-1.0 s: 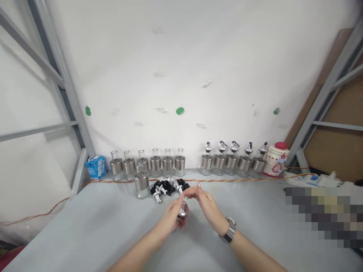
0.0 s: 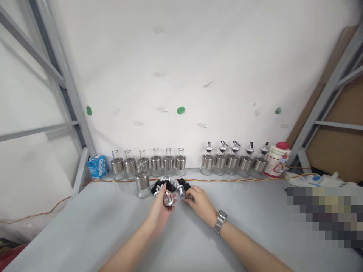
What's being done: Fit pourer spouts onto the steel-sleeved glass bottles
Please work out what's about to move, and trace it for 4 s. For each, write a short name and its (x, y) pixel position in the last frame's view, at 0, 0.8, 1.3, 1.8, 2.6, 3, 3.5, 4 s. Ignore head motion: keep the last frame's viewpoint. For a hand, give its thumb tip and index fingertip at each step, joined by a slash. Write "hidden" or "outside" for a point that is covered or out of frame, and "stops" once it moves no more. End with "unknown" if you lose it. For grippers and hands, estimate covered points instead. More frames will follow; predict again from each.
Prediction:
silver pourer spout with black stopper: (168, 199) (173, 199) (168, 200) (165, 199) (181, 205) stops
small black spout flip lid: (187, 197) (185, 195) (187, 190) (190, 188) (187, 194) (184, 196) (184, 199) (184, 201)
left hand: (168, 185)/(170, 194) (171, 186)/(177, 193) (171, 189)/(171, 188) (168, 187)/(168, 186) (183, 196)/(185, 201) (189, 205)/(185, 208) (190, 206)/(183, 209) (191, 207)/(182, 210)
right hand: (185, 199)/(186, 199) (188, 193)/(189, 195) (193, 189)/(193, 191) (194, 187)/(192, 186) (190, 193)/(188, 192) (188, 195)/(184, 196) (186, 196)/(185, 199) (187, 199)/(186, 202)

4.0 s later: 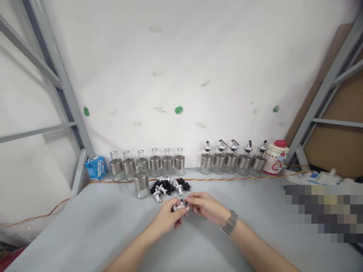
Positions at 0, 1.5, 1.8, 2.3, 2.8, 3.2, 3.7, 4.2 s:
small black spout flip lid: (184, 201) (187, 194) (186, 197) (187, 194) (185, 199) (184, 200) (183, 198) (183, 197)
left hand: (190, 207)/(181, 210) (187, 202)/(184, 205) (188, 203)/(183, 207) (186, 200)/(185, 202) (188, 204)/(186, 203) (187, 203)/(181, 205) (186, 200)/(182, 205) (184, 202)/(183, 204)
right hand: (186, 198)/(186, 202) (190, 190)/(189, 198) (188, 192)/(187, 199) (190, 190)/(187, 192) (187, 194)/(185, 194) stops

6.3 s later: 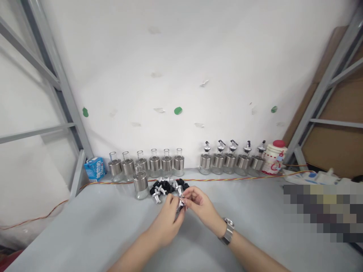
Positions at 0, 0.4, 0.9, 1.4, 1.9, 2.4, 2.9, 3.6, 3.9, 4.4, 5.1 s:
left hand: (184, 208)/(185, 210) (182, 205)/(183, 207) (184, 206)/(184, 208) (183, 205)/(182, 208) (182, 206)/(182, 205) (182, 207)/(185, 207) (182, 209)/(183, 208) (180, 211)/(181, 213) (179, 210)/(181, 212) (187, 209)/(188, 214) (191, 212)/(188, 214)
right hand: (184, 199)/(185, 196) (183, 199)/(182, 195) (184, 197)/(186, 206) (184, 196)/(187, 204) (186, 195)/(190, 202) (186, 198)/(188, 204) (184, 201)/(185, 207) (183, 204)/(185, 210) (183, 203)/(185, 210) (184, 198)/(187, 206) (184, 196)/(187, 202)

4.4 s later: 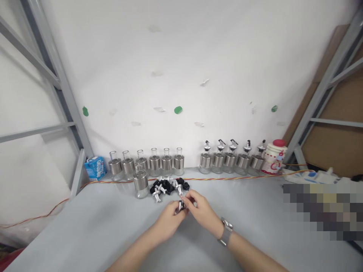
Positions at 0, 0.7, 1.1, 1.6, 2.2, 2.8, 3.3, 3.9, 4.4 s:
silver pourer spout with black stopper: (180, 208) (180, 209) (176, 206) (174, 208) (137, 175) (135, 159) (136, 166) (181, 177) (183, 180)
small black spout flip lid: (181, 204) (183, 203) (179, 201) (177, 205) (137, 168) (132, 154) (133, 161) (179, 168) (182, 174)
steel-sleeved glass bottle: (141, 182) (141, 182) (141, 182) (141, 182) (141, 182) (140, 182) (140, 192) (181, 206) (186, 207)
left hand: (187, 208)/(187, 213) (191, 211)/(187, 212) (185, 202)/(183, 216) (182, 203)/(178, 217) (146, 172)/(147, 170) (139, 155)/(140, 156) (141, 163)/(141, 165) (180, 174)/(185, 171) (185, 180)/(187, 171)
right hand: (183, 197)/(187, 205) (184, 195)/(187, 201) (187, 189)/(189, 199) (187, 189)/(187, 200) (186, 191)/(185, 200) (183, 194)/(181, 206) (182, 195)/(181, 206) (197, 185)/(193, 177) (198, 199)/(192, 181)

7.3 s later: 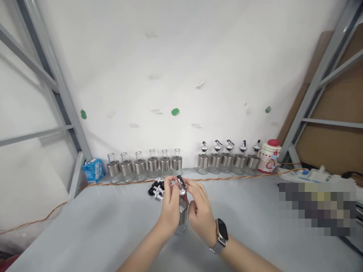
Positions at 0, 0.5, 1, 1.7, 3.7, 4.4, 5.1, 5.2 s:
silver pourer spout with black stopper: (181, 190) (181, 188) (180, 174) (175, 181) (172, 178) (166, 181) stops
small black spout flip lid: (181, 181) (181, 180) (182, 165) (176, 173) (171, 169) (160, 175) stops
steel-sleeved glass bottle: (181, 215) (182, 213) (179, 194) (178, 202) (179, 207) (181, 201) stops
left hand: (177, 182)/(179, 182) (174, 181)/(178, 180) (180, 186)/(174, 174) (182, 184)/(180, 179) (180, 183)/(176, 176) (177, 182)/(175, 179) (174, 182)/(173, 186) (175, 182)/(174, 184)
right hand: (195, 200)/(182, 184) (194, 200)/(182, 183) (185, 200)/(183, 177) (173, 210)/(174, 184) unknown

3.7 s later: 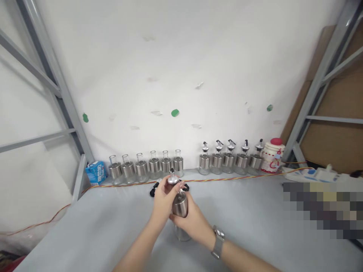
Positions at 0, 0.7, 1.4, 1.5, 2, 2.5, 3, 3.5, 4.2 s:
silver pourer spout with black stopper: (173, 179) (168, 183) (167, 186) (167, 184) (172, 179) (172, 180) (172, 183) (173, 181) (174, 177)
small black spout flip lid: (172, 171) (161, 176) (161, 179) (161, 178) (171, 170) (170, 172) (169, 175) (170, 173) (171, 169)
steel-sleeved glass bottle: (180, 209) (183, 203) (182, 205) (182, 204) (185, 208) (186, 208) (185, 212) (185, 210) (187, 206)
left hand: (181, 184)/(178, 177) (179, 184)/(176, 180) (175, 183)/(174, 187) (176, 183)/(175, 185) (176, 184)/(166, 178) (181, 187)/(177, 174) (179, 184)/(176, 180) (178, 183)/(178, 178) (178, 182)/(170, 171)

